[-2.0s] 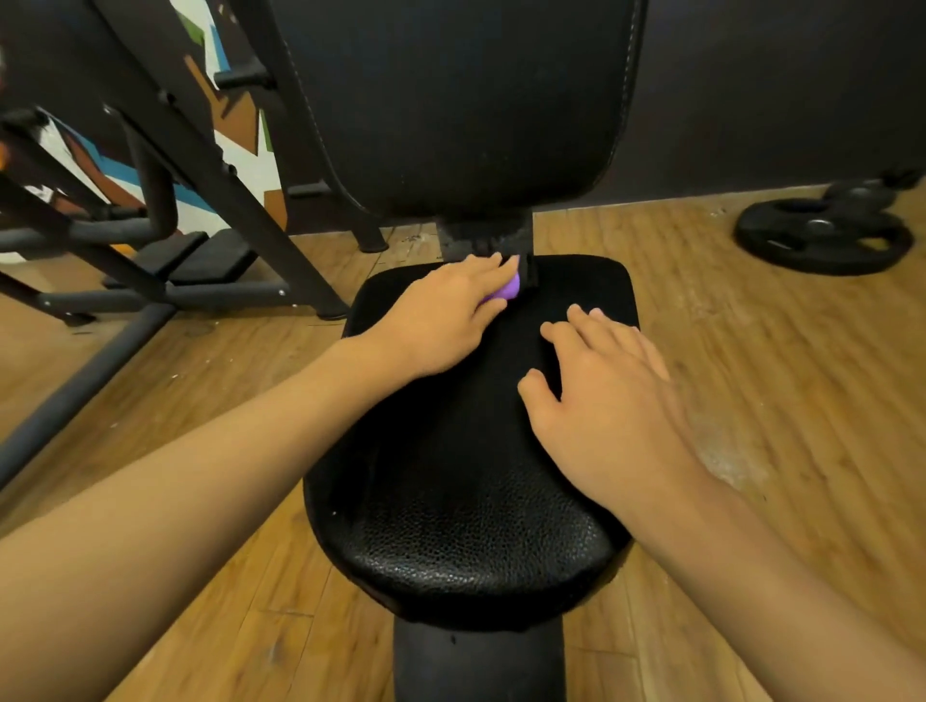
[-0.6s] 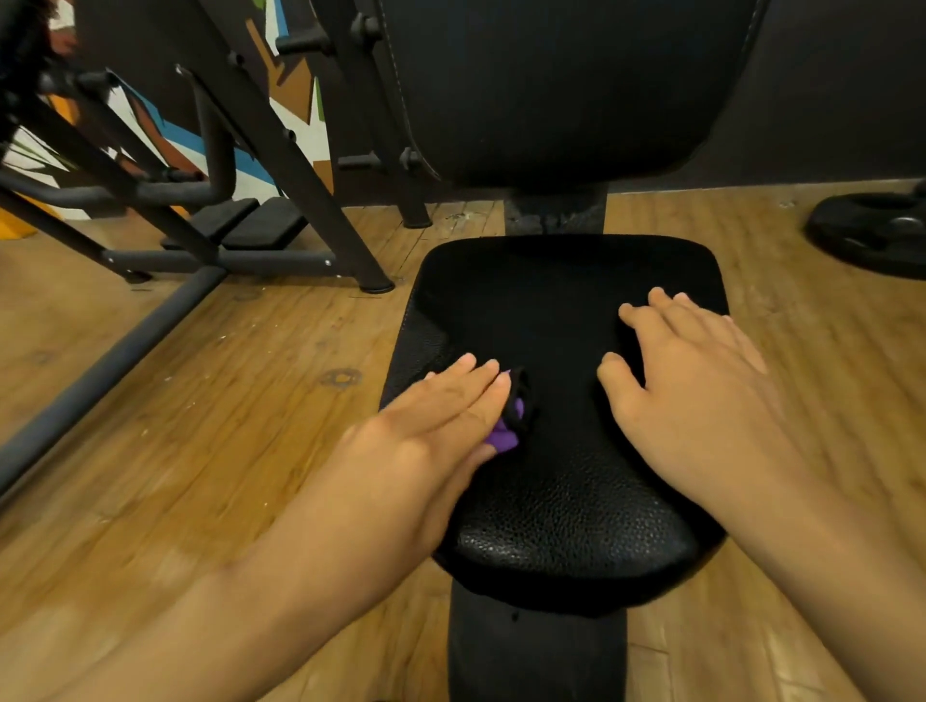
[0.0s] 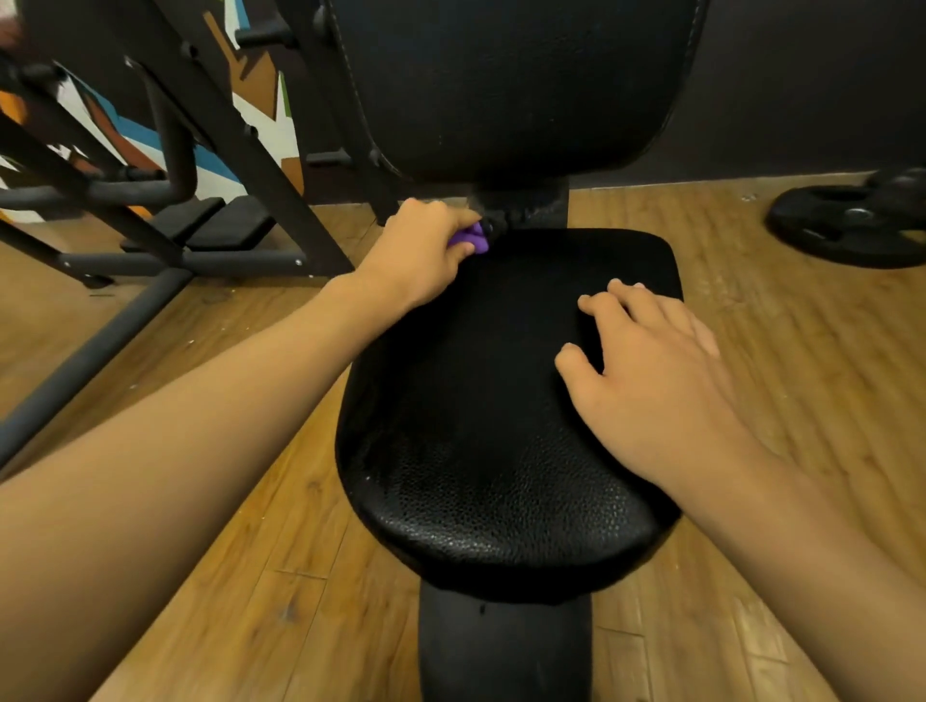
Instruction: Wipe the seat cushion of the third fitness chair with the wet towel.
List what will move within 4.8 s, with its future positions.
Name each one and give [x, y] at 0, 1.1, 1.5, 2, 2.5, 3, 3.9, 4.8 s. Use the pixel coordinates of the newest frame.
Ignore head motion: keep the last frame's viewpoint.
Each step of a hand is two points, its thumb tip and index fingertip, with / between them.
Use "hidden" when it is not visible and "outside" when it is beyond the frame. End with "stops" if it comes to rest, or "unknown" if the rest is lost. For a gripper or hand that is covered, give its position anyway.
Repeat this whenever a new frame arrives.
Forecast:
purple towel with black trim: [473, 236] [405, 360] [630, 580] [434, 500] [434, 533] [326, 459] [387, 254] [338, 445]
left hand: [470, 245]/[478, 227] [400, 366]/[421, 320] [569, 619]/[615, 570] [434, 502]/[426, 438] [452, 513]/[425, 505] [317, 430]/[343, 413] [372, 255]/[386, 225] [309, 411]/[337, 394]
right hand: [566, 339]/[582, 288] [565, 341]/[584, 294] [571, 341]/[588, 291] [565, 341]/[585, 291] [547, 355]/[563, 309] [371, 443]/[425, 339] [361, 441]/[408, 344] [367, 445]/[415, 346]

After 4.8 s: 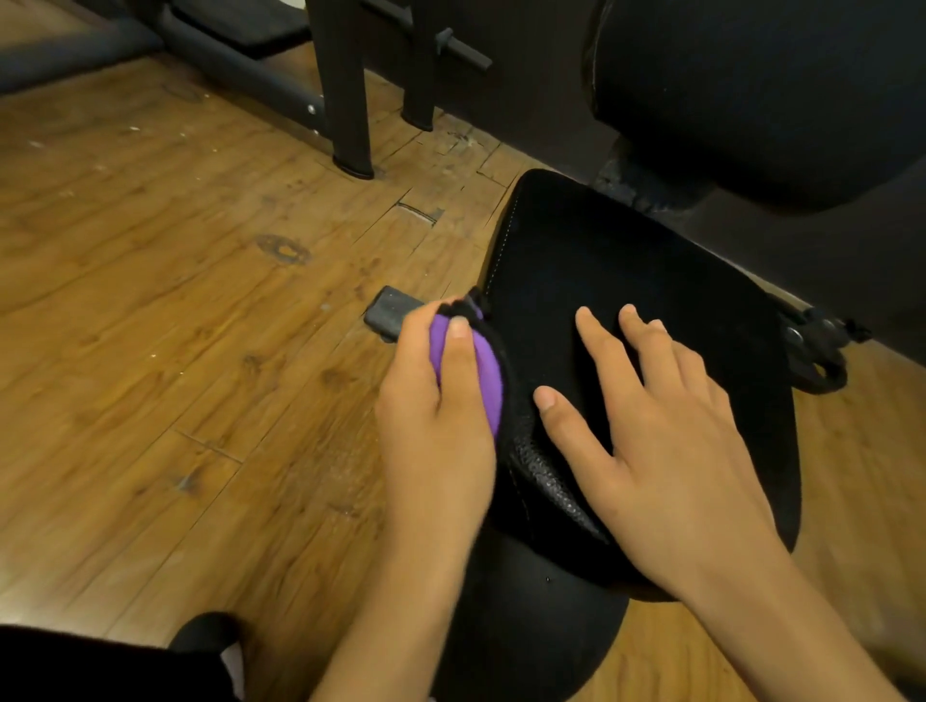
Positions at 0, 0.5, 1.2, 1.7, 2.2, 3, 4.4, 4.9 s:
purple towel with black trim: [469, 365] [538, 154] [465, 285] [521, 199] [582, 167] [667, 302] [714, 287] [660, 299]
left hand: [457, 315]/[485, 309] [545, 139]/[554, 144] [467, 269]/[499, 248] [531, 181]/[544, 162] [590, 172]/[586, 169] [681, 240]/[700, 212] [594, 283]/[589, 240] [589, 284]/[586, 246]
right hand: [550, 387]/[585, 298] [532, 372]/[570, 322] [550, 384]/[583, 297] [557, 379]/[588, 288] [544, 382]/[587, 289] [705, 310]/[699, 273] [716, 306]/[696, 274] [662, 317]/[654, 285]

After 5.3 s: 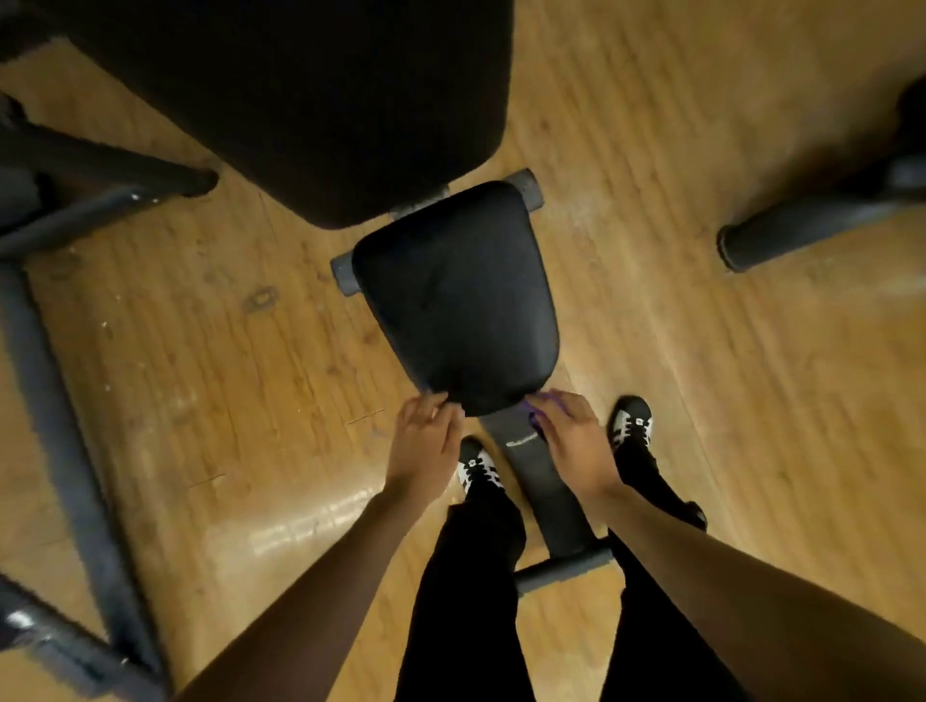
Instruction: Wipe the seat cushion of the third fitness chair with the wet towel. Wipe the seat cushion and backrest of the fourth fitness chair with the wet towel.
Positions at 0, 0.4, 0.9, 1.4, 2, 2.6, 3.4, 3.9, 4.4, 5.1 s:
purple towel with black trim: [541, 410] outside outside outside outside outside outside outside outside outside
left hand: [454, 418]/[454, 416] [715, 428]/[656, 432] outside outside outside outside outside outside outside outside
right hand: [541, 419]/[529, 400] outside outside outside outside outside outside outside outside outside

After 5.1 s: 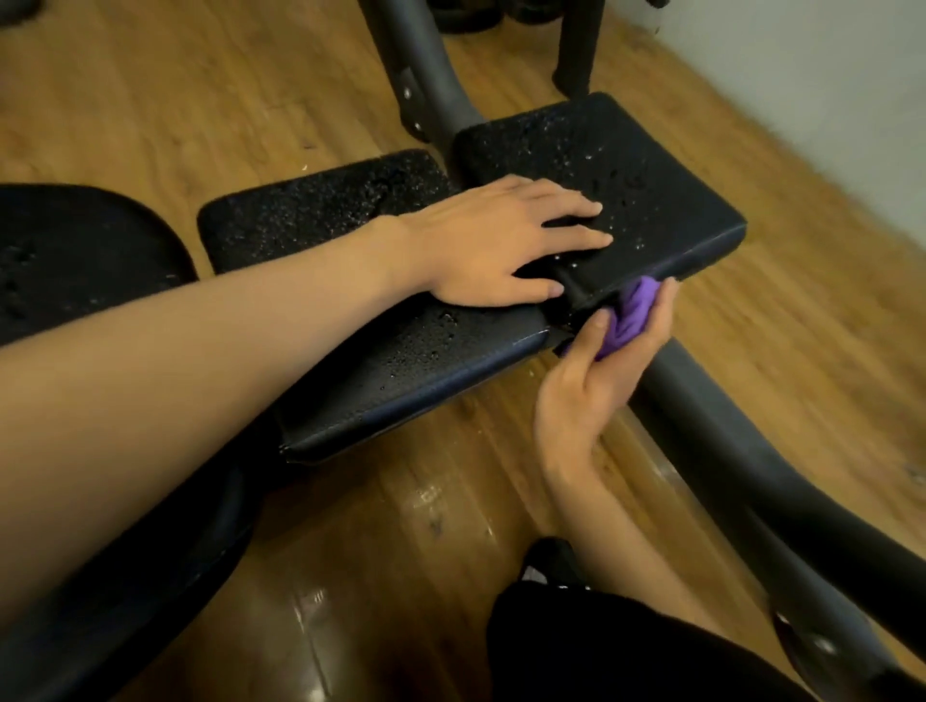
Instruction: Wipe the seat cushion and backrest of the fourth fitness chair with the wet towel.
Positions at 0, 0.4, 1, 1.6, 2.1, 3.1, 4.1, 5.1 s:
purple towel with black trim: [628, 314] [766, 224] [668, 256] [717, 233] [682, 248] [637, 273] [686, 213] [636, 151]
left hand: [561, 286]/[604, 230] [570, 285]/[612, 234] [568, 284]/[601, 235] [565, 283]/[599, 234] [558, 281]/[595, 232] [559, 283]/[596, 234] [560, 282]/[592, 231] [521, 240]/[502, 173]
right hand: [605, 316]/[668, 291] [751, 230]/[786, 213] [648, 258]/[693, 225] [706, 234]/[749, 204] [673, 248]/[714, 212] [609, 283]/[664, 234] [685, 220]/[690, 186] [649, 164]/[633, 131]

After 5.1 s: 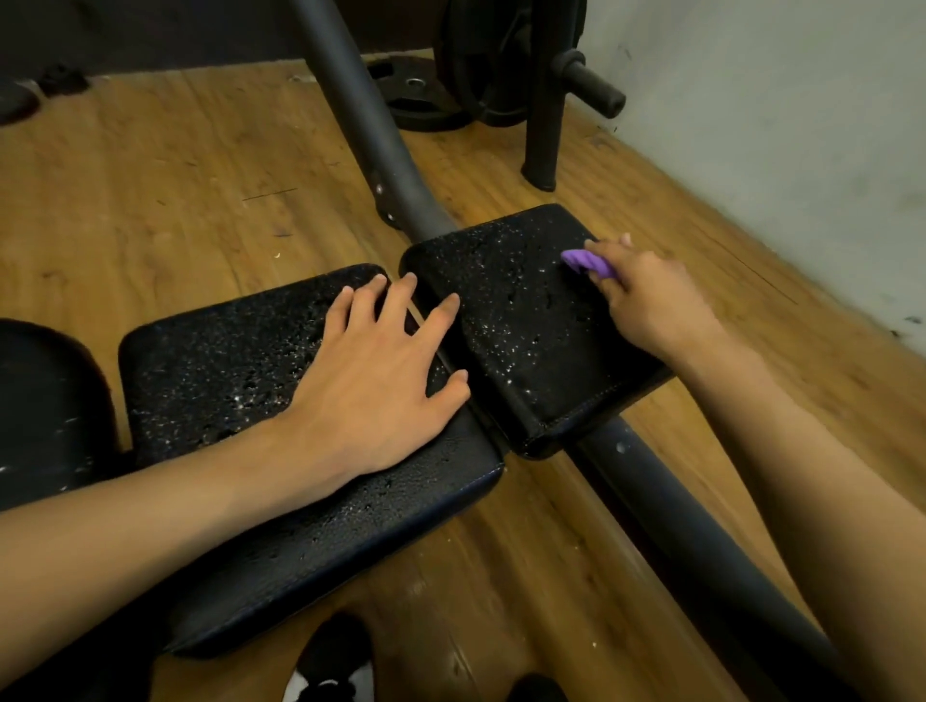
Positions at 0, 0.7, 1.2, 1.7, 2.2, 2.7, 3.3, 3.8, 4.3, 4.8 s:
purple towel with black trim: [587, 263] [685, 298] [558, 199] [652, 306] [544, 195] [640, 296] [556, 195] [668, 299] [553, 192] [666, 300]
left hand: [467, 367]/[451, 290] [468, 368]/[478, 307] [466, 372]/[472, 311] [468, 371]/[472, 311] [468, 374]/[473, 312] [470, 373]/[470, 316] [468, 371]/[457, 298] [478, 369]/[467, 298] stops
right hand: [600, 277]/[584, 244] [690, 299]/[661, 294] [551, 198]/[545, 193] [650, 315]/[640, 281] [539, 196]/[528, 194] [639, 305]/[630, 272] [545, 196]/[540, 195] [664, 309]/[647, 281] [548, 192]/[542, 191] [662, 308]/[646, 282]

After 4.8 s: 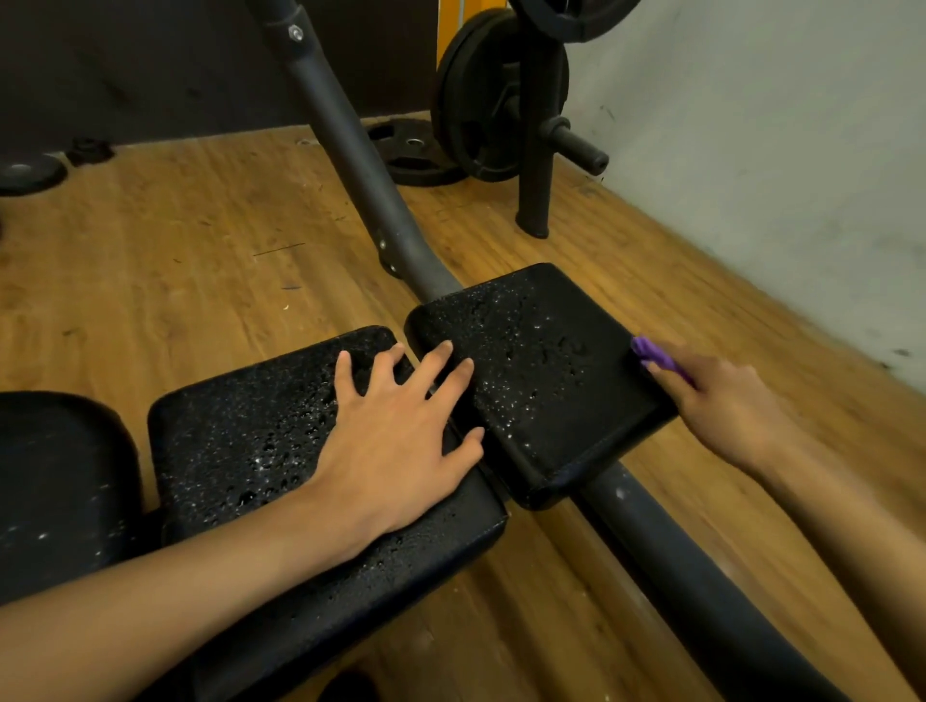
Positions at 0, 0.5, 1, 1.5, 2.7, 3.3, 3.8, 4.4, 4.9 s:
purple towel with black trim: [653, 353] [531, 282] [582, 329] [537, 297] [511, 271] [602, 347] [594, 395] [481, 290] [516, 340]
left hand: [483, 427]/[469, 360] [486, 427]/[470, 358] [483, 427]/[468, 356] [488, 432]/[470, 355] [488, 429]/[469, 354] [485, 429]/[467, 353] [458, 408]/[452, 358] [405, 478]/[399, 396] [404, 477]/[400, 393]
right hand: [649, 361]/[633, 336] [535, 291]/[529, 256] [584, 343]/[581, 304] [542, 309]/[547, 271] [524, 282]/[512, 251] [616, 367]/[595, 323] [602, 416]/[573, 368] [497, 295]/[478, 263] [539, 358]/[510, 305]

